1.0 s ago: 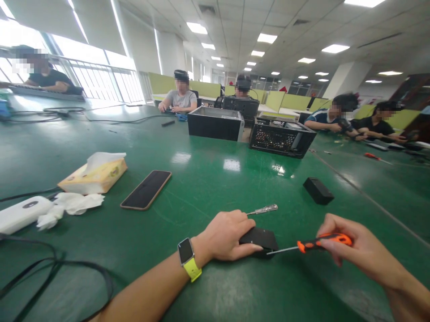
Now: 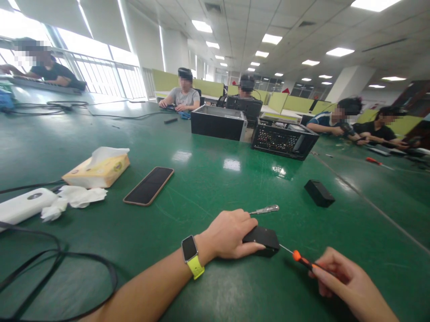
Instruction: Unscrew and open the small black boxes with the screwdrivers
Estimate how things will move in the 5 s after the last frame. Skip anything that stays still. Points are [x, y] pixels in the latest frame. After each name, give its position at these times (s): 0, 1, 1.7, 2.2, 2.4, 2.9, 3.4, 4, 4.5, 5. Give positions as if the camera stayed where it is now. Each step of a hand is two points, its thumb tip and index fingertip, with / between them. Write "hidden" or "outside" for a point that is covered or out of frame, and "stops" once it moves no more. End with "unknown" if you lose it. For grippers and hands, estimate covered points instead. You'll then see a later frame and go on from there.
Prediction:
orange and black screwdriver: [303, 260] [292, 265] [287, 252] [282, 244] [282, 244] [284, 244] [282, 237] [282, 237] [285, 225] [274, 227]
small black box with green circuit board: [261, 244] [262, 246] [257, 252] [255, 247] [259, 242] [259, 241] [256, 238] [256, 234] stops
flat black box lid: [260, 236] [262, 239] [266, 244] [265, 237] [262, 233] [259, 231] [256, 224] [256, 223] [256, 222] [255, 227]
left hand: [265, 250]/[254, 231] [266, 252]/[259, 227] [275, 280]/[263, 244] [258, 257]/[267, 232] [252, 244]/[262, 225] [260, 246]/[260, 218] [256, 233]/[256, 210] [255, 230]/[255, 210] [255, 230]/[256, 212] [257, 240]/[256, 217]
right hand: [315, 265]/[319, 276] [295, 271]/[296, 286] [289, 256]/[292, 276] [286, 251]/[290, 267] [286, 251]/[295, 269] [287, 247]/[298, 268] [283, 236]/[284, 247] [287, 238]/[293, 257] [277, 235]/[275, 224] [266, 239]/[265, 226]

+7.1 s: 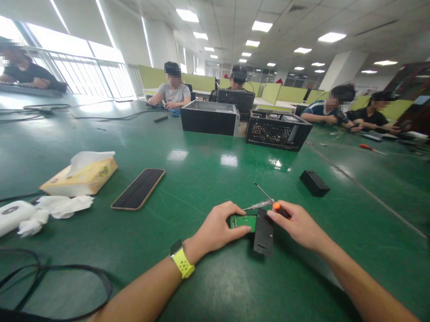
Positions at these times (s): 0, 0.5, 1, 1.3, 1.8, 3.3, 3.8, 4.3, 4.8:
orange and black screwdriver: [278, 207] [280, 197] [274, 191] [260, 184] [246, 186] [283, 203] [270, 194] [255, 212] [252, 217]
flat black box lid: [264, 233] [261, 207] [259, 209] [251, 207] [242, 204] [264, 200] [260, 197] [240, 213] [238, 204]
left hand: [250, 230]/[245, 219] [249, 229]/[245, 218] [249, 233]/[245, 201] [251, 235]/[242, 202] [248, 232]/[241, 215] [246, 238]/[244, 216] [249, 245]/[246, 213] [246, 217]/[243, 192] [239, 202]/[225, 200]
right hand: [268, 211]/[274, 219] [278, 213]/[279, 210] [264, 196]/[263, 199] [249, 191]/[242, 189] [233, 191]/[238, 189] [269, 204]/[279, 213] [265, 207]/[266, 199] [251, 213]/[234, 198] [247, 219]/[242, 203]

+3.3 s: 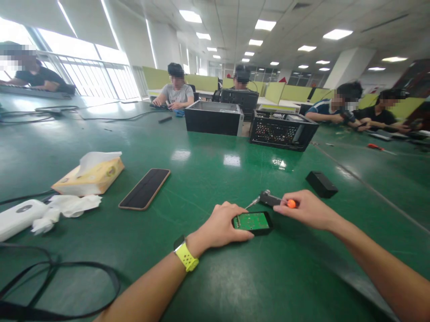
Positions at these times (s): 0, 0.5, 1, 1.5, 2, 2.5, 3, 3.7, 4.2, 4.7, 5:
orange and black screwdriver: [291, 204] [277, 194] [262, 212] [259, 218] [272, 237] [388, 222] [423, 226] [418, 229] [324, 186] [273, 205] [286, 197]
small black box with green circuit board: [253, 223] [251, 225] [249, 230] [249, 230] [250, 229] [362, 219] [390, 226] [388, 227] [395, 225] stops
flat black box lid: [273, 200] [268, 198] [250, 213] [247, 205] [262, 227] [369, 209] [402, 214] [394, 219] [401, 221] stops
small black box: [321, 184] [321, 184] [321, 184] [321, 184] [321, 184] [321, 184] [321, 184] [321, 184] [310, 186] [251, 229] [255, 225]
left hand: [253, 238]/[250, 217] [256, 246]/[252, 214] [253, 217]/[249, 192] [246, 202]/[232, 200] [226, 187]/[224, 196] [229, 192]/[226, 198] [232, 195]/[229, 202] [234, 197]/[231, 205] [238, 208]/[236, 202] [252, 238]/[248, 218] [248, 230]/[248, 214]
right hand: [276, 205]/[286, 214] [272, 207]/[272, 200] [258, 214]/[241, 198] [254, 220]/[249, 203] [263, 241]/[250, 223] [372, 220]/[377, 217] [405, 223]/[412, 222] [398, 222]/[412, 223] [312, 190]/[316, 188] [270, 210]/[266, 202] [285, 196]/[280, 194]

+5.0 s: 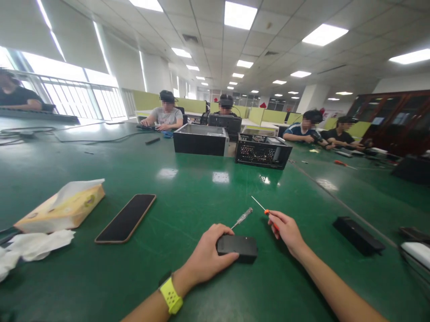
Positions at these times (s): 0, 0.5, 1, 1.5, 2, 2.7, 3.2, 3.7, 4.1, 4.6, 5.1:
orange and black screwdriver: [269, 216] [264, 218] [274, 215] [274, 211] [265, 205] [260, 208] [261, 210] [262, 211] stops
right hand: [269, 215]/[264, 213] [263, 217]/[261, 216] [274, 212]/[269, 207] [270, 199]/[271, 209] [258, 195]/[266, 202] [252, 199]/[260, 204] [253, 201]/[259, 205] [265, 203]/[258, 193] [259, 205]/[260, 196] [263, 199]/[263, 192] [262, 205]/[259, 195]

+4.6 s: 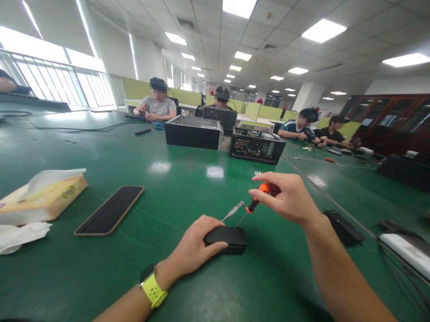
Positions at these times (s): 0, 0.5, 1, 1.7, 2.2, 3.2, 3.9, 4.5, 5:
right hand: [252, 192]/[253, 185] [251, 197]/[249, 188] [251, 199]/[249, 190] [256, 203]/[248, 191] [254, 203]/[253, 196] [251, 202]/[274, 206] [255, 205]/[275, 212] [260, 204]/[252, 196] [258, 200]/[256, 189]

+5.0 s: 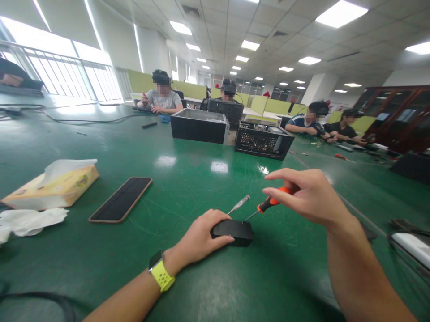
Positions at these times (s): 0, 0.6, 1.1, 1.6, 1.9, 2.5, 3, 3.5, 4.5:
orange and black screwdriver: [265, 205] [265, 204] [263, 203] [263, 205] [263, 198] [250, 207] [250, 207] [250, 207] [247, 212]
right hand: [267, 193]/[265, 183] [266, 192]/[263, 183] [264, 193]/[260, 181] [265, 193]/[261, 184] [271, 190]/[264, 183] [257, 195]/[254, 188] [257, 195]/[254, 188] [256, 196]/[253, 189] [256, 205]/[248, 193]

